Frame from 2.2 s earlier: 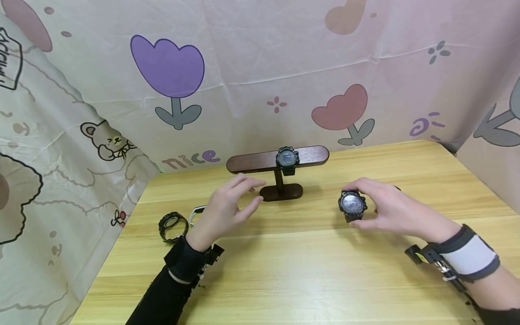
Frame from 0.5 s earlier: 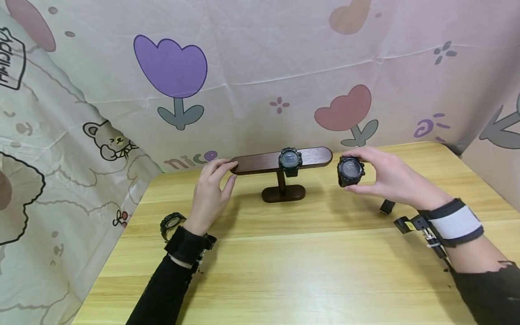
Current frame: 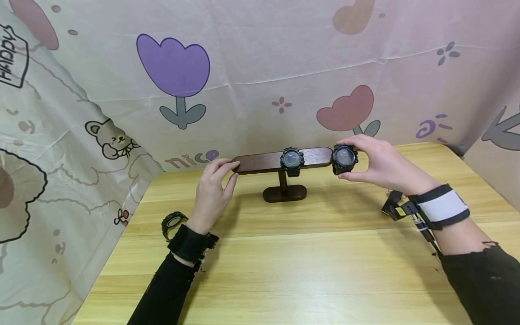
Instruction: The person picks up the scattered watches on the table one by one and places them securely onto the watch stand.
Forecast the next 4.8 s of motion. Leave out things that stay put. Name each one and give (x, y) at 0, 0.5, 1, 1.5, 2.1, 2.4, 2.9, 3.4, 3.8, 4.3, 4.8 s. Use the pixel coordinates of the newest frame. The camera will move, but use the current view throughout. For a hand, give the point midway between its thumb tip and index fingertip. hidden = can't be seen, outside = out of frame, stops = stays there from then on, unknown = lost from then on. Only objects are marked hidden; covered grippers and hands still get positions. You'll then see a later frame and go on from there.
large black sports watch: (344, 159) (334, 155) (325, 155) (319, 156) (316, 157) (316, 158) (313, 158) stops
right hand: (345, 162) (335, 158) (327, 158) (321, 160) (318, 160) (317, 160) (315, 161) stops

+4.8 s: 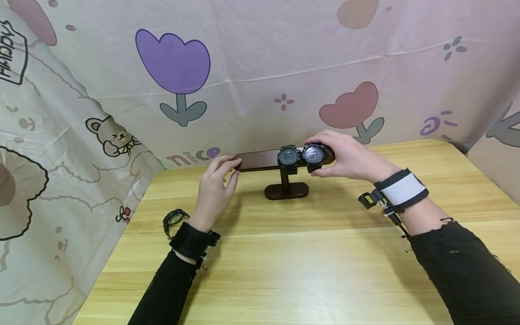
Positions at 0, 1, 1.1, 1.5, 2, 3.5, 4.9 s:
left hand: (242, 166) (242, 166) (242, 166) (242, 167) (242, 167) (296, 204) (317, 229)
right hand: (314, 159) (315, 157) (315, 157) (319, 157) (326, 158) (376, 169) (407, 187)

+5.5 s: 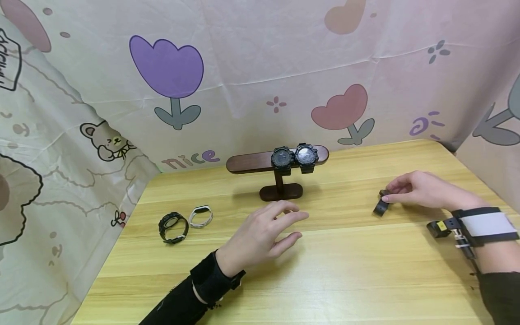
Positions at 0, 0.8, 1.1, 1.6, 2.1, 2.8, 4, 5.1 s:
smaller black watch: (383, 202) (382, 202) (382, 203) (385, 200) (384, 202) (383, 195) (377, 176) (364, 168)
left hand: (309, 228) (307, 227) (307, 228) (306, 227) (304, 225) (301, 222) (285, 202) (256, 181)
right hand: (394, 197) (390, 196) (390, 196) (392, 193) (394, 194) (389, 191) (382, 175) (367, 167)

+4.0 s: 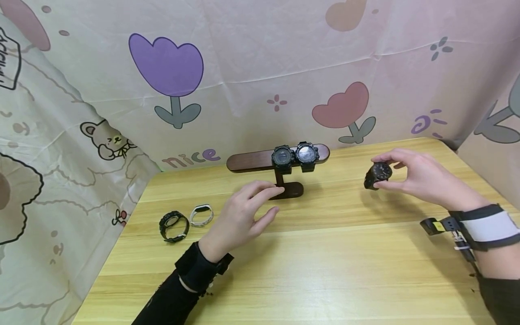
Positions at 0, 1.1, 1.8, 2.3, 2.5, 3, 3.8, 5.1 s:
smaller black watch: (378, 175) (365, 167) (344, 156) (332, 153) (329, 153) (325, 153) (321, 153) (321, 152)
left hand: (285, 201) (257, 180) (241, 171) stops
right hand: (383, 173) (369, 166) (348, 156) (335, 153) (331, 154) (326, 154) (323, 154) (327, 153)

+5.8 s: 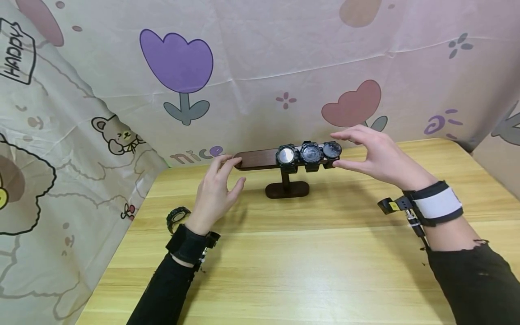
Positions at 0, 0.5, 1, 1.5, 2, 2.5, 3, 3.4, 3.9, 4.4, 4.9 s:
left hand: (245, 168) (243, 168) (240, 170) (228, 172) (218, 178) (211, 187) (208, 191) (209, 195) (211, 209) (213, 211) (213, 213)
right hand: (339, 151) (340, 151) (334, 158) (317, 171) (304, 187) (292, 202) (286, 211) (281, 220) (278, 228) stops

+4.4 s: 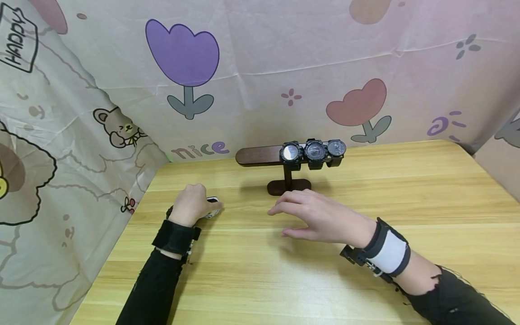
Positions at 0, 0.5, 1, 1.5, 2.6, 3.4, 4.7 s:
white fitness band: (212, 206) (212, 206) (213, 203) (213, 190) (215, 171) (216, 166) (226, 172)
left hand: (215, 207) (215, 209) (215, 211) (214, 197) (217, 172) (218, 165) (229, 174)
right hand: (280, 228) (279, 228) (280, 229) (281, 229) (281, 228) (282, 228) (294, 202)

